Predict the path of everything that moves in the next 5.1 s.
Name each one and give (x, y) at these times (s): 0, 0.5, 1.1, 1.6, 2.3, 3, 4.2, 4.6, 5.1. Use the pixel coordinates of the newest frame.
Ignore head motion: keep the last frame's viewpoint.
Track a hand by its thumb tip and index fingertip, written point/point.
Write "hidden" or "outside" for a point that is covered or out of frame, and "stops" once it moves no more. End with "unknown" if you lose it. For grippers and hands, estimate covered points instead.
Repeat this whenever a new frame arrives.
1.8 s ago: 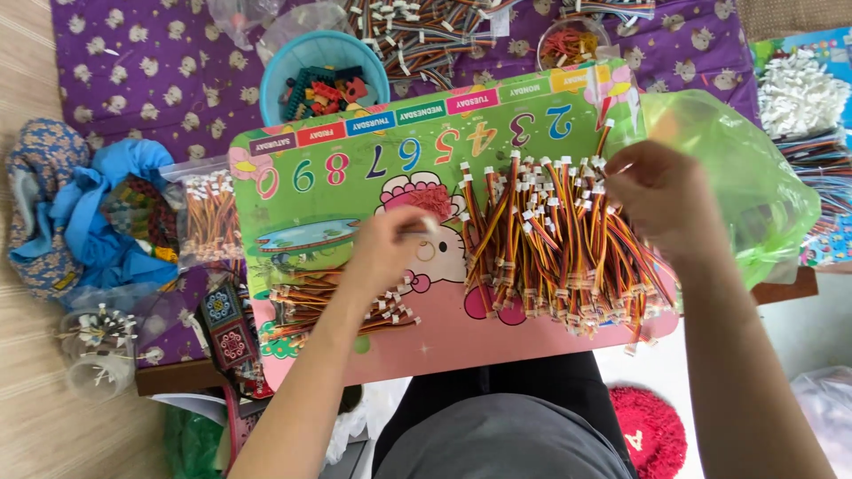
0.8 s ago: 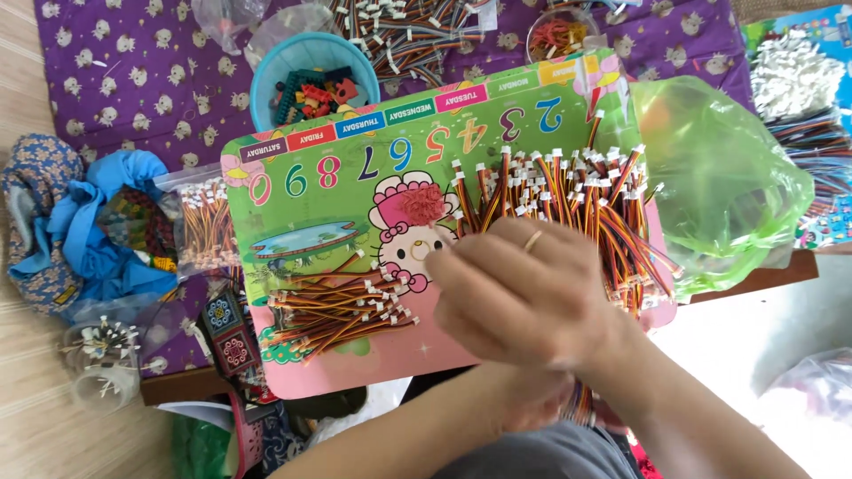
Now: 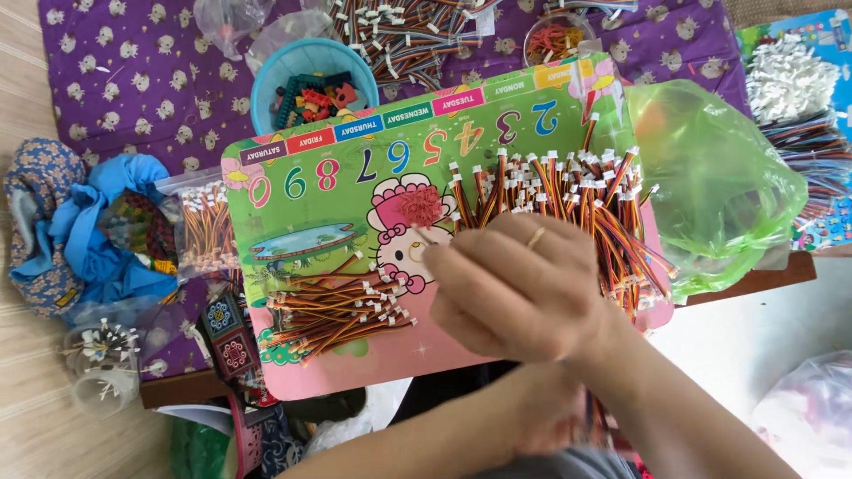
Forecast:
multicolored ribbon cable with wide white connector: (594, 420) (575, 412) (393, 215) (439, 242) (454, 287) (455, 293) (362, 229) (396, 194) (380, 183)
red-yellow-black wire with white plugs: (426, 237) (444, 264) (508, 272) (448, 311) (464, 269) (424, 269) hidden hidden hidden
red-yellow-black wire with white plugs: hidden hidden hidden hidden hidden hidden (569, 205) (594, 237) (470, 251)
left hand: (605, 311)/(635, 348) (614, 362)/(631, 380) (387, 220)/(392, 211) (444, 248)/(459, 226) (475, 269)/(481, 257) (480, 295)/(489, 263) (377, 236)/(370, 223) (397, 201)/(398, 199) (404, 183)/(399, 187)
right hand: (449, 273)/(436, 261) (475, 280)/(460, 266) (556, 237)/(543, 226) (480, 253)/(470, 255) (492, 257)/(478, 258) (490, 266)/(474, 262) (560, 158)/(548, 164) (636, 170)/(626, 172) (512, 221)/(500, 216)

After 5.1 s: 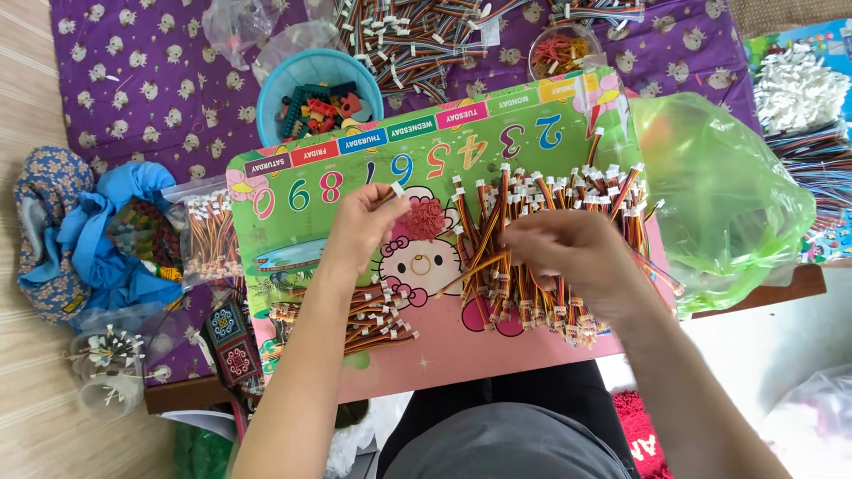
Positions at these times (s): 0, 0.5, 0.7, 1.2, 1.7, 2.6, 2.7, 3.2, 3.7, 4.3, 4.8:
multicolored ribbon cable with wide white connector: (387, 197) (423, 248) (428, 254) (425, 275) (446, 294) (395, 320) (378, 322) (383, 222) (397, 212) (461, 287) (448, 284)
red-yellow-black wire with white plugs: (477, 269) (435, 279) (442, 278) (398, 250) (410, 264) (356, 328) hidden hidden hidden hidden hidden
red-yellow-black wire with white plugs: hidden hidden hidden hidden hidden hidden hidden (569, 239) (489, 274) (440, 340) (426, 291)
left hand: (411, 198)/(406, 202) (460, 250)/(458, 211) (464, 255)/(465, 233) (444, 272)/(457, 251) (466, 276)/(486, 268) (412, 320)/(418, 310) (392, 320)/(394, 312) (390, 222)/(390, 223) (400, 222)/(399, 216) (474, 268)/(481, 266) (461, 284)/(476, 266)
right hand: (519, 240)/(507, 234) (464, 249)/(452, 253) (467, 252)/(459, 253) (471, 269)/(472, 223) (483, 272)/(467, 277) (548, 243)/(536, 241) (570, 204)/(568, 195) (564, 174)/(565, 177) (528, 218)/(523, 209) (483, 261)/(469, 259) (489, 275)/(482, 243)

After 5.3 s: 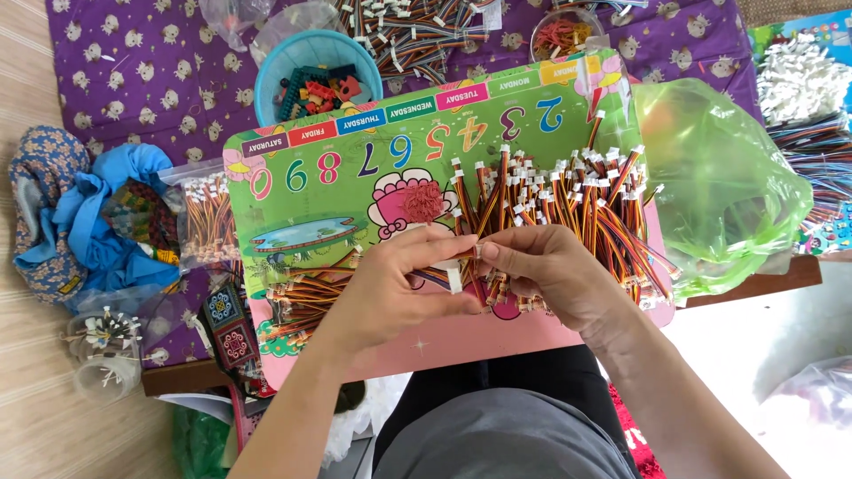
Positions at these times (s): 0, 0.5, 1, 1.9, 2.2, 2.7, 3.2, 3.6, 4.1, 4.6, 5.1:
multicolored ribbon cable with wide white connector: (437, 275) (446, 271) (361, 274) (409, 209) (433, 246) (421, 253) (425, 269) (438, 264) (369, 310) (402, 208) (408, 233)
red-yellow-black wire with white plugs: (418, 259) (413, 268) (327, 330) hidden hidden hidden hidden hidden hidden hidden hidden
red-yellow-black wire with white plugs: (502, 200) (502, 200) (502, 195) (426, 290) (422, 317) (407, 247) (398, 259) (400, 261) (328, 306) hidden hidden
red-yellow-black wire with white plugs: hidden hidden hidden hidden hidden hidden hidden hidden (566, 229) (563, 244) (439, 232)
left hand: (479, 301)/(480, 241) (465, 273)/(468, 254) (391, 287)/(372, 266) (422, 211)/(424, 204) (449, 232)/(455, 229) (435, 250)/(449, 232) (458, 259)/(464, 237) (453, 266)/(459, 243) (385, 312)/(387, 305) (390, 207)/(398, 197) (416, 241)/(427, 201)
right hand: (484, 251)/(472, 253) (472, 264)/(464, 266) (505, 144)/(513, 138) (453, 221)/(447, 225) (465, 228)/(453, 234) (466, 238)/(463, 224) (463, 249)/(450, 246) (464, 260)/(450, 252) (553, 176)/(554, 170) (569, 190)/(562, 204) (482, 229)/(469, 215)

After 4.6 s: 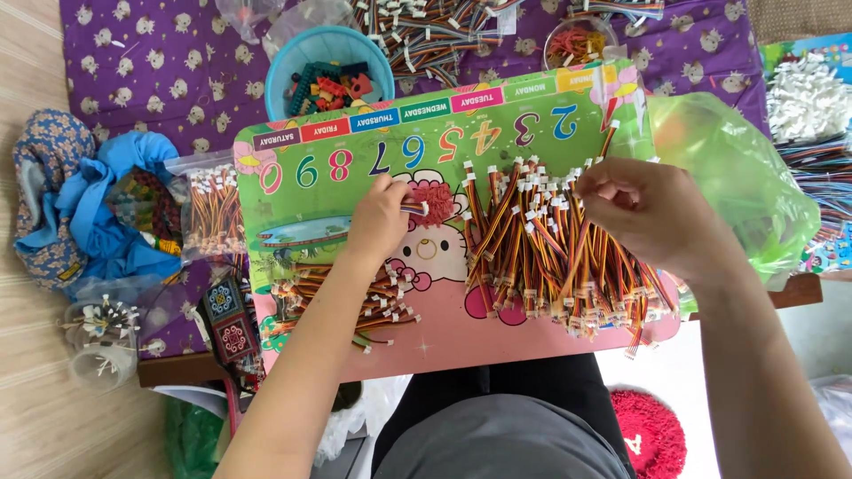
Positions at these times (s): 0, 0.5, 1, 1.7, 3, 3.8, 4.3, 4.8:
multicolored ribbon cable with wide white connector: (413, 208) (424, 233) (457, 265) (473, 265) (406, 202) (398, 222) (415, 223) (455, 258)
red-yellow-black wire with white plugs: (579, 250) (455, 233) (418, 232) (432, 259) hidden hidden hidden hidden
red-yellow-black wire with white plugs: hidden hidden hidden hidden (557, 229) (477, 302) (459, 306) (447, 312)
left hand: (401, 207)/(410, 197) (430, 241)/(444, 201) (480, 245)/(488, 235) (488, 269)/(495, 246) (408, 211)/(402, 204) (402, 231)/(405, 222) (427, 239)/(420, 229) (469, 270)/(475, 252)
right hand: (588, 197)/(580, 211) (498, 232)/(485, 218) (491, 247)/(483, 243) (500, 264)/(485, 251) (611, 192)/(609, 184) (521, 254)/(510, 257) (491, 258)/(483, 264) (479, 273)/(470, 267)

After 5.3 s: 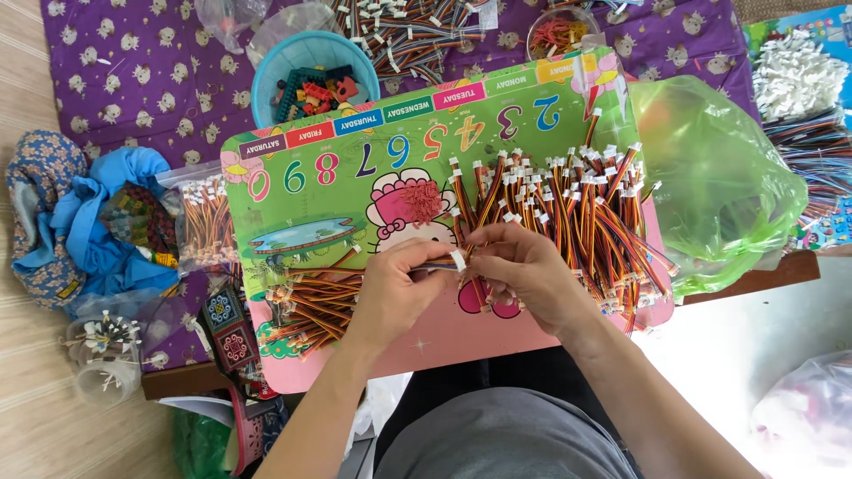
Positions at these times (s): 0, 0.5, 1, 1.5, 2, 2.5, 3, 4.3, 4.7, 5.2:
multicolored ribbon cable with wide white connector: (439, 263) (448, 275) (448, 281) (374, 303) (385, 212) (390, 213) (459, 279) (454, 286) (459, 282) (362, 304)
red-yellow-black wire with white plugs: (429, 277) (420, 282) (417, 282) (340, 308) hidden hidden hidden hidden hidden hidden
red-yellow-black wire with white plugs: hidden hidden hidden (597, 247) (641, 266) (580, 223) (441, 263) (415, 257) (417, 278) (333, 308)
left hand: (453, 272)/(461, 251) (467, 275)/(472, 260) (468, 283)/(474, 259) (390, 309)/(390, 295) (386, 216)/(391, 210) (385, 218)/(381, 211) (469, 251)/(477, 250) (478, 271)/(484, 260) (473, 289)/(477, 266) (379, 306)/(374, 296)
right hand: (472, 266)/(470, 245) (478, 271)/(469, 265) (472, 279)/(458, 266) (591, 203)/(591, 198) (644, 203)/(627, 191) (639, 233)/(626, 204) (479, 248)/(462, 256) (483, 269)/(474, 259) (482, 281)/(468, 272) (589, 186)/(596, 173)

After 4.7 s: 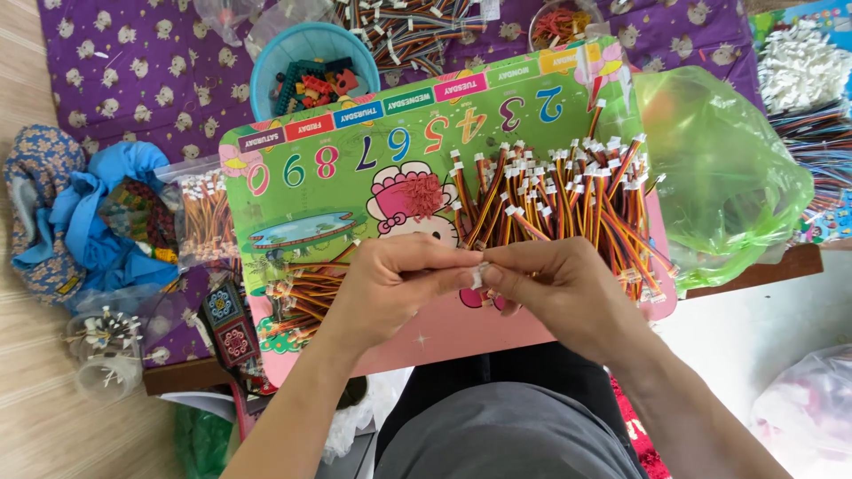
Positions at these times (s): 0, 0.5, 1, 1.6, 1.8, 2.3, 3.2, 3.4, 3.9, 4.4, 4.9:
multicolored ribbon cable with wide white connector: (461, 275) (362, 298) (396, 192) (389, 204) (388, 209) (436, 240) (492, 277) (482, 279) (471, 276) (370, 255) (400, 203)
red-yellow-black wire with white plugs: (418, 271) (333, 302) hidden hidden hidden hidden hidden hidden hidden hidden hidden
red-yellow-black wire with white plugs: hidden (595, 227) (602, 245) (629, 272) (623, 267) (628, 234) (452, 253) (456, 263) (432, 272) hidden hidden
red-yellow-black wire with white plugs: hidden hidden hidden hidden hidden hidden hidden hidden hidden (610, 265) (637, 270)
left hand: (475, 283)/(479, 259) (380, 300)/(374, 291) (384, 193)/(391, 188) (403, 206)/(411, 196) (420, 208)/(418, 198) (477, 238)/(478, 219) (491, 276)/(523, 251) (521, 307)/(520, 251) (489, 281)/(493, 259) (386, 265)/(382, 245) (402, 206)/(400, 204)
right hand: (484, 274)/(470, 265) (592, 179)/(600, 166) (607, 194)/(609, 190) (678, 250)/(661, 225) (649, 234)/(633, 232) (696, 197)/(691, 195) (527, 261)/(511, 276) (520, 261)/(501, 274) (496, 275)/(481, 281) (608, 221)/(606, 227) (643, 229)/(640, 197)

